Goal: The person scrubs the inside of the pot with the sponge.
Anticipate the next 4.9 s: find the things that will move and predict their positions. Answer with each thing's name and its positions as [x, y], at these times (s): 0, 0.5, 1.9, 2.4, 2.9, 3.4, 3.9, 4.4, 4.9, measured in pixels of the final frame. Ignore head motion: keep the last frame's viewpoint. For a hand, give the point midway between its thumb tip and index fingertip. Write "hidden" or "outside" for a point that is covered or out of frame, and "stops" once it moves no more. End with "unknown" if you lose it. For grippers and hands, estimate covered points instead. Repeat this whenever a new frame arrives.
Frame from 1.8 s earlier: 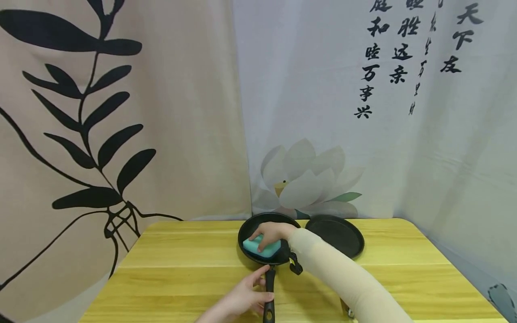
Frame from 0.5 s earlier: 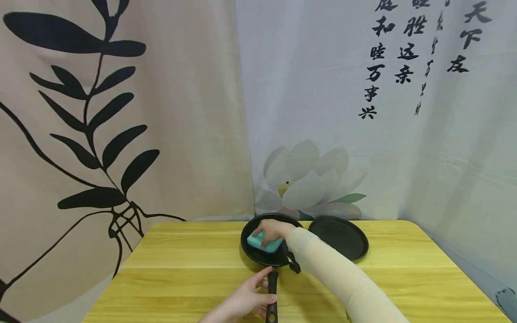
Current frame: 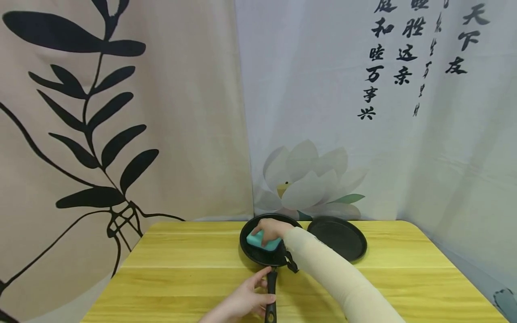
turquoise sponge: [264, 240] [262, 240] [274, 237] [276, 238] [280, 241] [280, 246] [277, 250] [270, 251] [264, 250]
right hand: [252, 241] [252, 241] [263, 236] [266, 237] [268, 240] [267, 246] [263, 250] [256, 252] [250, 251]

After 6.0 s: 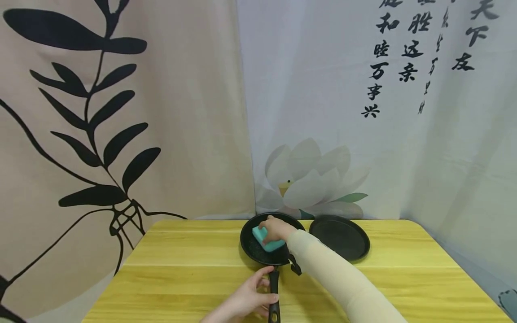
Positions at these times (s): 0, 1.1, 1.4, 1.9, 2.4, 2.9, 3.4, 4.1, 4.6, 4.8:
turquoise sponge: [268, 239] [276, 242] [277, 243] [277, 245] [278, 245] [278, 244] [283, 230] [308, 211] [330, 206] [337, 207]
right hand: [255, 237] [263, 240] [264, 242] [266, 245] [265, 245] [266, 244] [271, 227] [297, 207] [318, 203] [325, 203]

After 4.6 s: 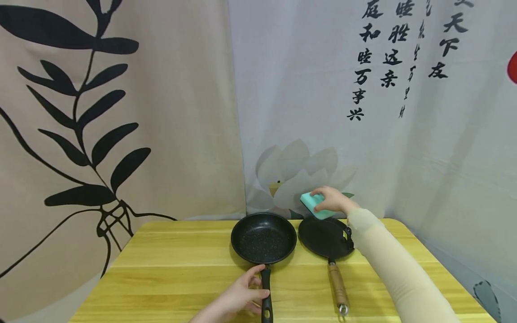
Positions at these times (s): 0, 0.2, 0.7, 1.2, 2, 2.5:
turquoise sponge: [318, 205] [325, 206] [345, 208] [361, 213] [373, 225] [375, 231]
right hand: [307, 202] [314, 202] [334, 204] [350, 209] [364, 222] [365, 227]

